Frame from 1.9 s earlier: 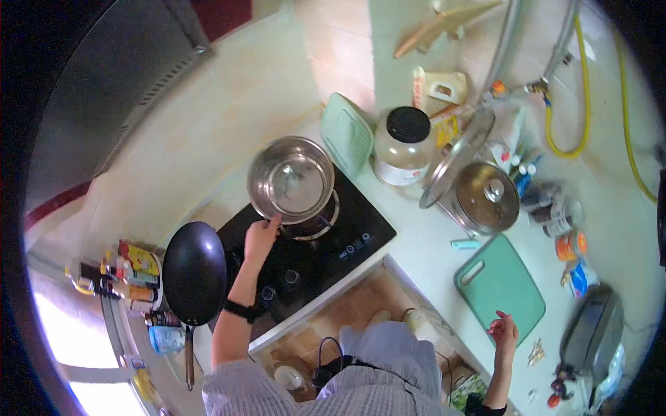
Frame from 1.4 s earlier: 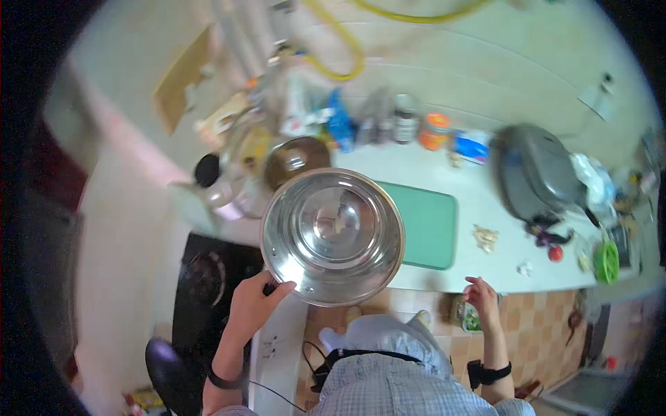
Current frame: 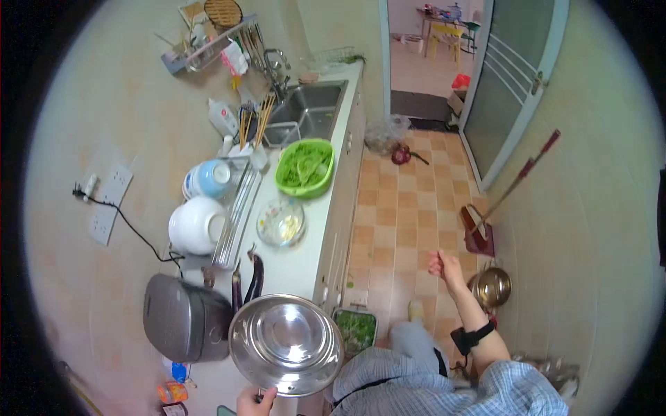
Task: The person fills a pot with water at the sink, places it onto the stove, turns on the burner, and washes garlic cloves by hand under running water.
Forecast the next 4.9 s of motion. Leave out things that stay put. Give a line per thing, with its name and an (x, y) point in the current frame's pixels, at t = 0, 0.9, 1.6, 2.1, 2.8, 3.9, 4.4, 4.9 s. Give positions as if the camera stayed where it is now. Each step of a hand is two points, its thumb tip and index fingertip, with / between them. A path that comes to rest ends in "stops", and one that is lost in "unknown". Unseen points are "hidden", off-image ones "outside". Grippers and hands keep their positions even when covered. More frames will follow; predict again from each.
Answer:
steel saucepan with black handle: (286, 344) (380, 131) (331, 84) (301, 88) (297, 88) (298, 91) (292, 102) (290, 104)
left hand: (274, 389)/(269, 390) (380, 152)/(367, 168) (345, 86)/(346, 100) (312, 89)/(319, 99) (308, 89)/(315, 98) (311, 91)/(317, 101) (309, 100)/(312, 107) (308, 104)/(312, 110)
right hand: (441, 248)/(430, 252) (407, 91)/(402, 96) (319, 66)/(325, 72) (282, 81)/(288, 85) (282, 84)/(287, 86) (286, 85)/(291, 88) (301, 102)/(302, 107) (297, 102)/(297, 105)

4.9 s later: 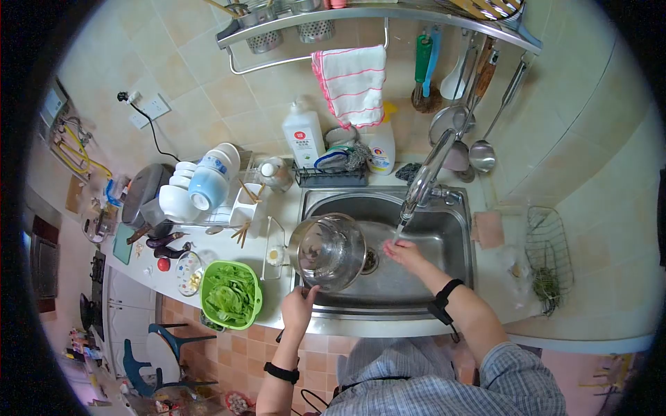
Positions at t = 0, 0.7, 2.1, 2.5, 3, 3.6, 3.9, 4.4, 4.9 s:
steel saucepan with black handle: (328, 252) (359, 237) (403, 250) (407, 225) (388, 243) (327, 244) (325, 244) (398, 254) (401, 255)
left hand: (317, 288)/(307, 297) (343, 274)/(331, 274) (377, 276)/(374, 289) (388, 256)/(385, 269) (363, 268)/(353, 278) (299, 283)/(290, 280) (303, 286)/(292, 281) (375, 283)/(366, 292) (377, 285)/(367, 294)
right hand: (390, 243)/(387, 244) (409, 249)/(402, 243) (457, 243)/(457, 238) (472, 254)/(472, 249) (453, 236)/(447, 239) (386, 240)/(384, 246) (390, 237)/(387, 242) (453, 198)/(451, 205) (451, 190)/(454, 196)

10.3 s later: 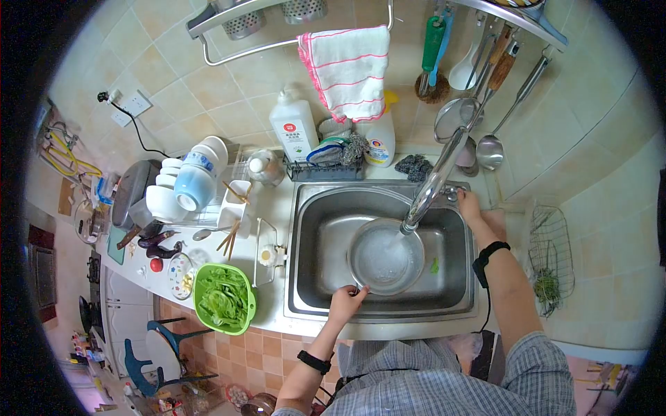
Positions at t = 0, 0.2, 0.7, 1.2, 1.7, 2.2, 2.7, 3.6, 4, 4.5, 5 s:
steel saucepan with black handle: (386, 257) (386, 257) (387, 258) (358, 300) (256, 378) (196, 403) (149, 379) (109, 320) (106, 304) (102, 284) (93, 268)
crumpled white tissue: hidden hidden hidden hidden (142, 271) (142, 271) (142, 271) hidden hidden (108, 282) (85, 269)
left hand: (368, 287)/(359, 299) (368, 287)/(359, 299) (368, 289)/(359, 300) (342, 340)/(338, 354) (257, 414)/outside outside (160, 402)/(165, 409) (109, 340)/(112, 347) (103, 324)/(106, 329) (97, 302)/(100, 308) (89, 283)/(93, 289)
right hand: (457, 188)/(458, 197) (458, 189)/(459, 196) (455, 188)/(458, 197) (431, 228)/(431, 224) (304, 341)/(300, 344) (209, 361)/(209, 364) (142, 288)/(141, 281) (131, 326)/(130, 324) (127, 300)/(126, 299) (140, 276)/(139, 271) (123, 272)/(127, 273)

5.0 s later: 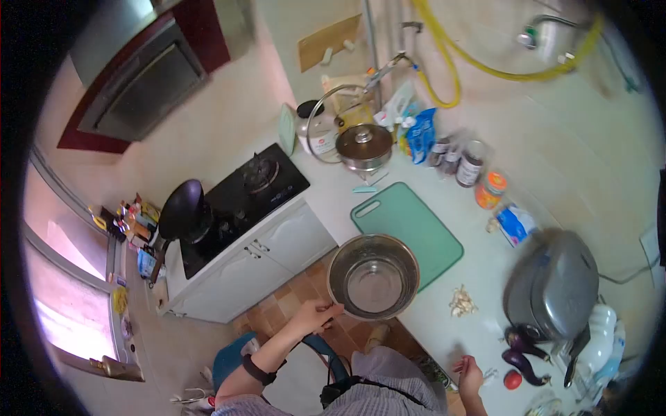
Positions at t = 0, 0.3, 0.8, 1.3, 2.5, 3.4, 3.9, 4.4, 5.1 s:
steel saucepan with black handle: (373, 277) (325, 231) (256, 194) (237, 159) (244, 155) stops
round black stove knob: (238, 216) (238, 216) (238, 216) (238, 216) (238, 216) (239, 217) (243, 219) (250, 221) (253, 221)
left hand: (342, 307)/(336, 318) (301, 259)/(298, 271) (240, 214)/(240, 226) (223, 173)/(222, 183) (231, 164)/(229, 176) (196, 225)/(197, 225) (196, 236)/(199, 236) (191, 233)/(194, 233) (189, 236)/(192, 236)
right hand: (465, 359)/(462, 358) (439, 328)/(435, 334) (382, 282)/(379, 288) (315, 216)/(316, 221) (297, 203)/(299, 206) (233, 219)/(242, 216) (239, 222)/(247, 215) (248, 220)/(251, 222) (251, 222)/(254, 222)

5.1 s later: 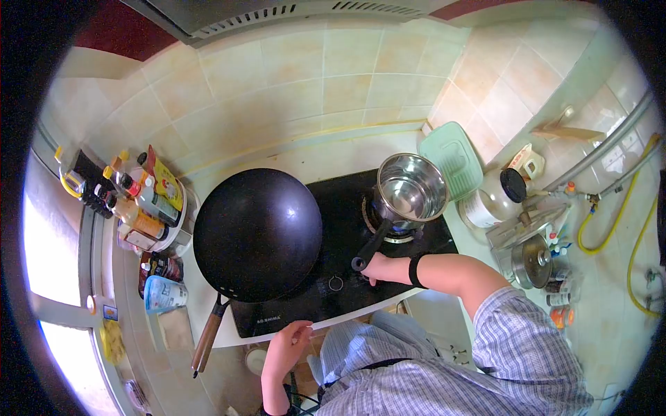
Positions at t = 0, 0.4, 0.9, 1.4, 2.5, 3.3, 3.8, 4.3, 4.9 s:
left hand: (307, 331)/(309, 325) (311, 336)/(310, 329) (319, 340)/(318, 333) (323, 355)/(322, 347) (314, 359)/(315, 352) (311, 360)/(313, 354) (314, 363)/(316, 356) (313, 363)/(316, 360) (310, 358)/(313, 354)

